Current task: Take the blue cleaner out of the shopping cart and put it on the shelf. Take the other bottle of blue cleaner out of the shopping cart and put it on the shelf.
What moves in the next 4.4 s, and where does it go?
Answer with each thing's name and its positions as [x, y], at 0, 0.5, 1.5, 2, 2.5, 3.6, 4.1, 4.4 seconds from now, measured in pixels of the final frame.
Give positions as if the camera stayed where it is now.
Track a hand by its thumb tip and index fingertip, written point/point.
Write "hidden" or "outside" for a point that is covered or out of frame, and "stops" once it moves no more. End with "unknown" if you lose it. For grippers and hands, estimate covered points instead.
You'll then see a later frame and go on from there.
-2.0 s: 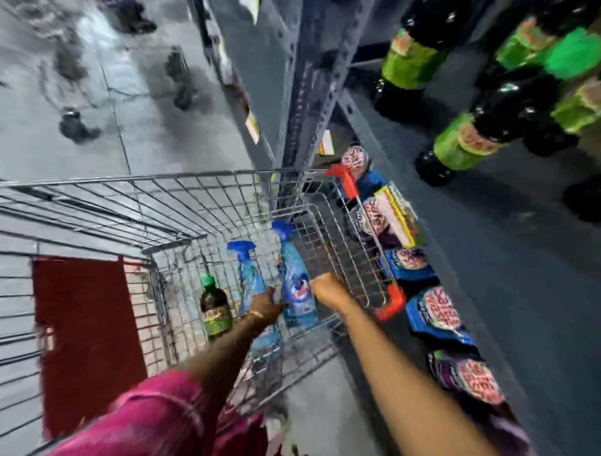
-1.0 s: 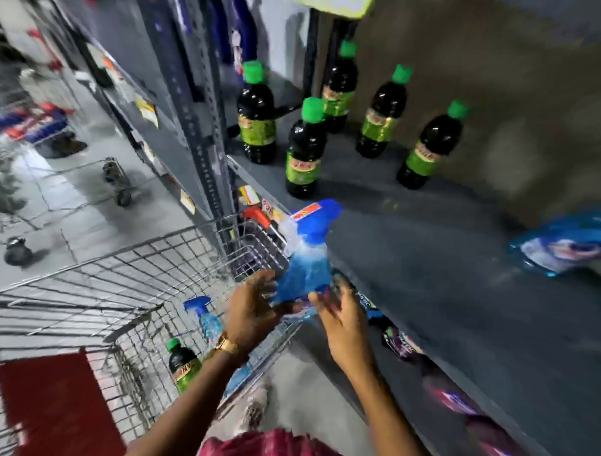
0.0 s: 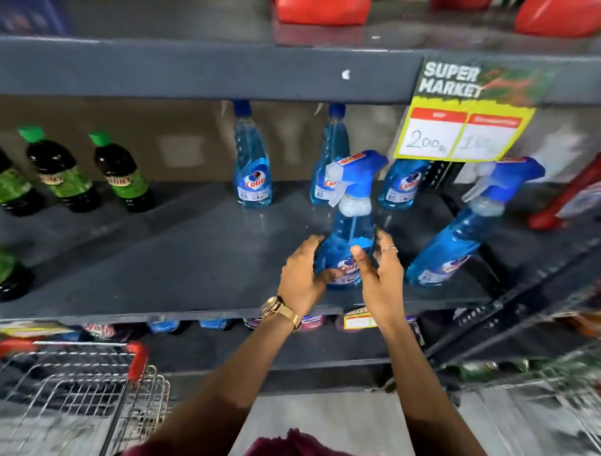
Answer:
blue Colin spray bottle: [349, 230] [344, 230] hidden hidden hidden [343, 253] stops
blue Colin spray bottle: outside outside outside outside outside [251, 229] [267, 239] [267, 239]
left hand: [346, 268]/[328, 241] [332, 278]/[319, 237] outside outside [14, 430]/outside [246, 275]/[234, 248] [57, 363]/[58, 343] outside
right hand: [355, 243]/[363, 227] [349, 266]/[369, 240] outside outside [18, 395]/[22, 364] [247, 251]/[272, 212] [27, 365]/[9, 334] outside

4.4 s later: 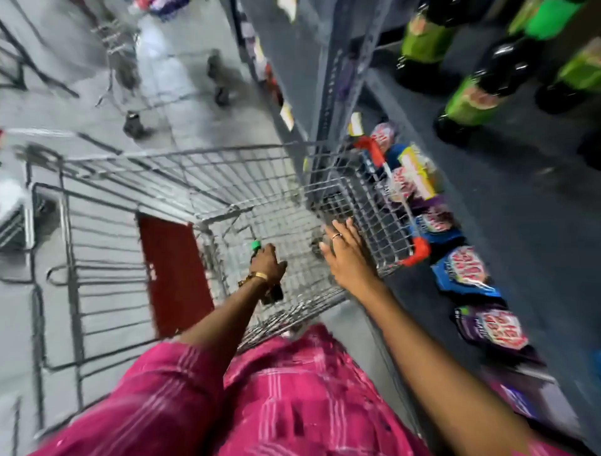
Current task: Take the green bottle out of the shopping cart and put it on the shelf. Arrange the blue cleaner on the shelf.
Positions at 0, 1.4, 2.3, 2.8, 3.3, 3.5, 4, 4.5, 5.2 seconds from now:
dark bottle with green cap and label: [266, 275] [491, 178] [553, 167] [552, 173] stops
left hand: [285, 265]/[273, 255] [460, 221]/[459, 177] [491, 194]/[495, 158] [496, 189]/[502, 162] [490, 195]/[480, 154] [557, 302]/[551, 243] outside/[588, 320] outside outside
right hand: [323, 243]/[326, 228] [460, 198]/[502, 178] [493, 199]/[533, 184] [491, 203]/[532, 188] [503, 227]/[562, 214] [592, 344]/outside outside outside outside

